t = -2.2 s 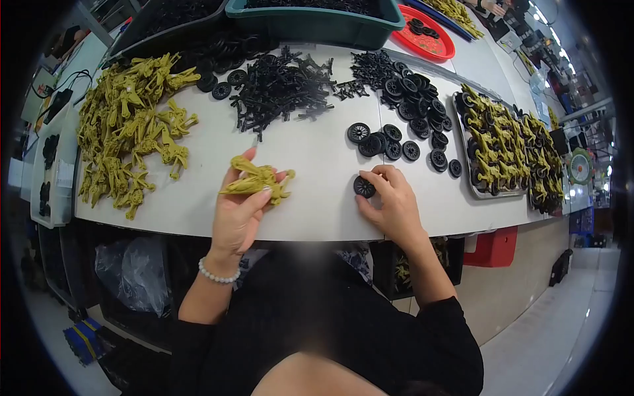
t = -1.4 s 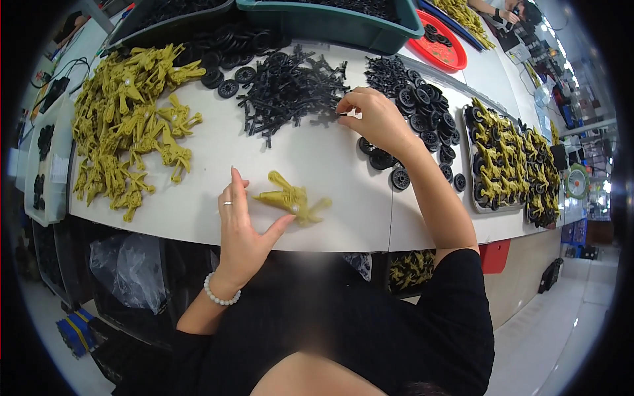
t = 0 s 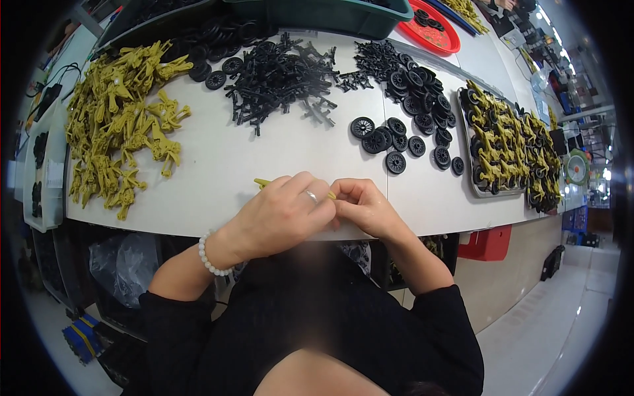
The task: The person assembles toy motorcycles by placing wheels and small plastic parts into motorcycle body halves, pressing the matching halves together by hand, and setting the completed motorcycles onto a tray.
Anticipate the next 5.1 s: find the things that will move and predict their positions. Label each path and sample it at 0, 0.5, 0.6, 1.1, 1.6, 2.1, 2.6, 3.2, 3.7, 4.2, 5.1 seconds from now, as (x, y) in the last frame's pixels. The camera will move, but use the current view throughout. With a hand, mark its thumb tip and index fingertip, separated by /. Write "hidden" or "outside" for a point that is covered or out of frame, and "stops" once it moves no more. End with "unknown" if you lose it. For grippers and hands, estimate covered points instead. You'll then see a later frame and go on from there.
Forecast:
yellow motorcycle body half: (309, 193) (320, 186) (323, 181) (326, 182) (333, 187) (330, 186) (333, 185) (333, 185) (333, 185) (333, 185) (328, 188)
yellow motorcycle body half: (282, 187) (239, 178) (229, 177) (225, 180) stops
black spoked wheel: (395, 162) (395, 162) (395, 162) (395, 162) (392, 165) (361, 197) stops
black spoked wheel: (215, 80) (215, 80) (215, 80) (215, 80) (215, 80) (215, 80) (217, 83) (208, 93) (270, 165) (306, 202) (297, 199)
black plastic handlebar: (322, 114) (322, 114) (322, 114) (322, 114) (322, 114) (322, 114) (322, 114) (322, 114) (322, 114) (333, 121) (339, 165)
left hand: (317, 213)/(315, 209) (251, 147)/(239, 149) (235, 144)/(232, 148) (276, 198)/(263, 159) (319, 210)/(316, 171) (310, 203)/(310, 167) (219, 87)/(212, 73) (213, 99)/(210, 87) (268, 182)/(273, 152) (304, 214)/(310, 194) (299, 215)/(312, 192)
right hand: (326, 203)/(326, 208) (345, 191)/(350, 193) (351, 186)/(357, 185) (403, 172)/(410, 159) (390, 179)/(397, 155) (364, 213)/(363, 184) (368, 213)/(366, 184) (365, 213)/(364, 182) (340, 135)/(346, 115) (349, 131)/(342, 125) (350, 166)/(345, 164)

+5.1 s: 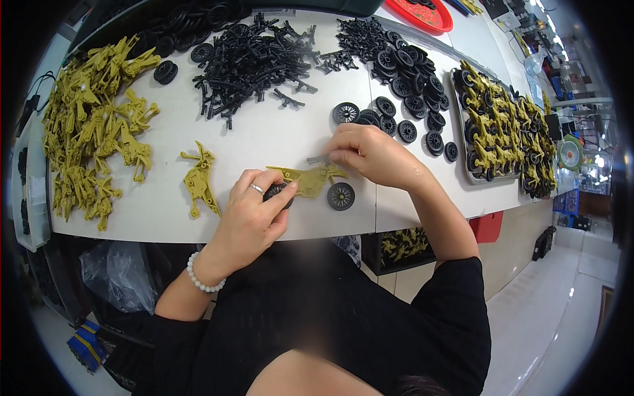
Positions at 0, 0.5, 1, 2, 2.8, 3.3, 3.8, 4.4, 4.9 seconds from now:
black spoked wheel: (341, 196) (341, 196) (341, 196) (341, 196) (341, 196) (330, 210) stops
black spoked wheel: (277, 195) (276, 196) (281, 197) (281, 197) (274, 187) (269, 181) stops
small black plastic kickstand: hidden hidden (332, 67) hidden (292, 198) (303, 205) hidden hidden (292, 205)
left hand: (280, 212)/(293, 186) (279, 212)/(292, 185) (295, 214)/(302, 178) (309, 220)/(312, 202) (295, 207)/(295, 191) (298, 212)/(298, 205) (294, 210)/(295, 203) (297, 208)/(294, 216) (288, 220)/(286, 205)
right hand: (334, 155)/(328, 153) (343, 123)/(336, 113) (340, 71)/(345, 61) (315, 220)/(314, 208) (318, 211)/(310, 198) (323, 183)/(323, 159) (320, 184)/(321, 157) (319, 187)/(314, 158) (330, 179)/(328, 151)

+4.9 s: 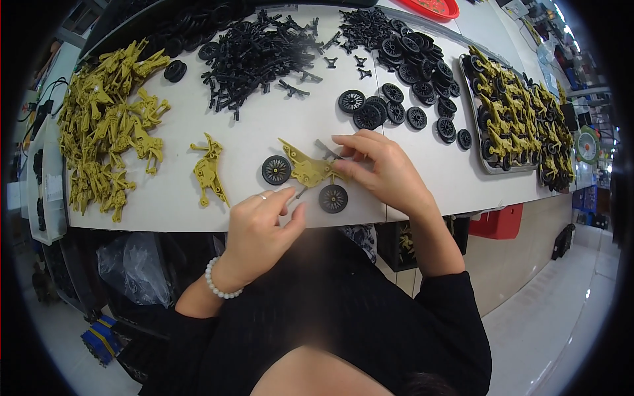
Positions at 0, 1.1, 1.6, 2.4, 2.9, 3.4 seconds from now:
yellow motorcycle body half: (309, 171) (314, 174) (312, 173) (308, 175) (310, 180) (312, 184)
yellow motorcycle body half: (207, 170) (207, 170) (207, 170) (209, 167) (296, 185) (309, 176)
left hand: (296, 209)/(294, 193) (296, 185)/(308, 175) (295, 184)/(306, 175) (226, 185)/(216, 160) (279, 186)/(299, 161) (286, 188)/(301, 154)
right hand: (339, 167)/(337, 140) (345, 158)/(346, 152) (341, 162)/(341, 153) (394, 145)/(394, 137) (328, 188)/(304, 152) (334, 202)/(338, 152)

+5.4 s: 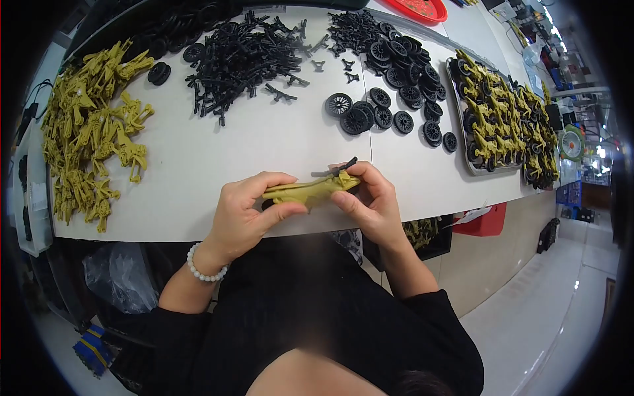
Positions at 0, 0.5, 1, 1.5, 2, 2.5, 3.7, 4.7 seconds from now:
yellow motorcycle body half: (311, 184) (314, 195) (314, 189) (317, 181) (307, 170) (292, 160) (286, 166) (293, 178)
yellow motorcycle body half: (311, 193) (315, 203) (315, 196) (318, 187) (310, 175) (296, 165) (291, 169) (290, 180)
black spoked wheel: (351, 190) (346, 205) (356, 193) (356, 187) (351, 177) (343, 152) (325, 138) (328, 151)
black spoked wheel: (269, 205) (273, 213) (275, 203) (273, 200) (281, 208) (282, 202) (295, 212) hidden
black plastic handlebar: (337, 168) (339, 170) (347, 175) (339, 163) (311, 142) (285, 126) (264, 140) (255, 159)
small black plastic kickstand: (309, 209) (317, 223) (315, 214) (312, 205) (314, 204) hidden hidden hidden
left hand: (301, 209)/(293, 183) (307, 219)/(300, 190) (304, 208)/(303, 178) (303, 200)/(299, 175) (297, 190)/(295, 170) (285, 178)/(285, 159) (289, 182)/(288, 169) (299, 193)/(284, 162)
right hand: (330, 195)/(334, 173) (336, 198)/(339, 178) (336, 201)/(342, 174) (335, 190)/(340, 168) (328, 176)/(323, 147) (311, 197)/(307, 166) (316, 188)/(320, 172) (312, 190)/(318, 173)

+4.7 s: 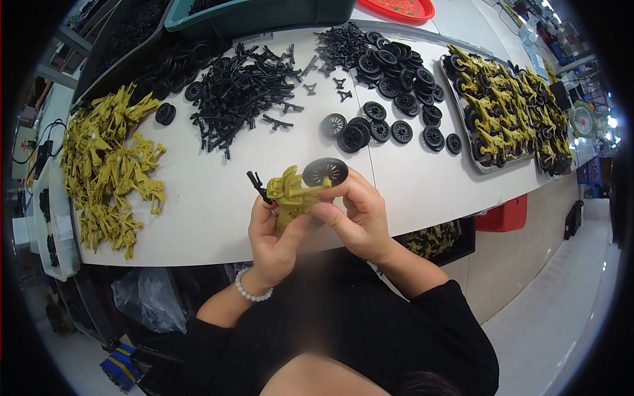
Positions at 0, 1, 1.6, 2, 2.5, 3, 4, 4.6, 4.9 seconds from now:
yellow motorcycle body half: (289, 206) (291, 194) (292, 195) (291, 199) (296, 202) (296, 210) (294, 199) (294, 196) (299, 194)
black spoked wheel: (325, 173) (313, 161) (314, 162) (318, 163) (323, 171) (325, 180) (315, 174) (314, 157) (321, 162)
black plastic handlebar: (260, 187) (265, 176) (267, 176) (261, 182) (270, 179) (262, 199) (261, 186) (265, 181) (274, 183)
left hand: (301, 216)/(285, 189) (292, 200)/(304, 194) (294, 203)/(305, 195) (298, 208)/(302, 192) (296, 211)/(306, 197) (308, 225)/(301, 193) (302, 213)/(304, 187) (298, 198)/(308, 190) (302, 196)/(315, 195)
right hand: (312, 212)/(316, 195) (325, 206)/(319, 194) (326, 207)/(324, 198) (318, 212)/(322, 190) (330, 210)/(325, 199) (318, 222)/(320, 202) (318, 218)/(317, 195) (325, 201)/(324, 187) (332, 201)/(327, 194)

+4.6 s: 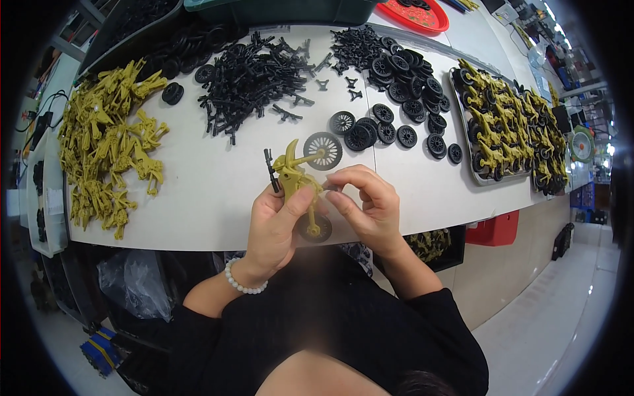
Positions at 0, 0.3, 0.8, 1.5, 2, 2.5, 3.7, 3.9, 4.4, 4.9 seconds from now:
yellow motorcycle body half: (298, 184) (302, 184) (302, 192) (311, 188) (439, 152) (484, 109) hidden hidden hidden hidden
yellow motorcycle body half: (299, 187) (304, 186) (303, 194) (310, 193) (438, 158) (483, 112) hidden hidden hidden hidden
black spoked wheel: (323, 150) (330, 156) (332, 163) (346, 166) (466, 167) hidden hidden hidden hidden hidden
black spoked wheel: (315, 228) (317, 231) (316, 240) (317, 224) (412, 161) hidden hidden hidden hidden hidden
black plastic handlebar: (271, 169) (280, 172) (280, 176) (288, 173) hidden hidden hidden hidden hidden hidden
small black plastic kickstand: (332, 190) (335, 196) (336, 203) hidden hidden hidden hidden hidden hidden hidden
yellow motorcycle body half: hidden hidden hidden hidden hidden hidden (153, 122) (206, 168) (320, 192) (320, 196)
yellow motorcycle body half: hidden hidden hidden hidden hidden hidden (150, 120) (195, 169) (292, 199) (233, 188)
left hand: (303, 190)/(313, 182) (308, 188)/(319, 189) (311, 198)/(320, 195) (328, 201)/(326, 189) (352, 221)/(344, 169) (315, 211)/(309, 181) (176, 191)/(152, 177) (209, 194)/(199, 176) (296, 232)/(295, 225) (283, 146)/(288, 135)
right hand: (329, 196)/(329, 182) (335, 197)/(332, 188) (333, 208)/(331, 197) (344, 198)/(345, 165) (471, 149)/(469, 134) (496, 100)/(494, 98) (173, 125)/(176, 122) (218, 165)/(223, 173) (340, 200)/(335, 209) (378, 164)/(384, 161)

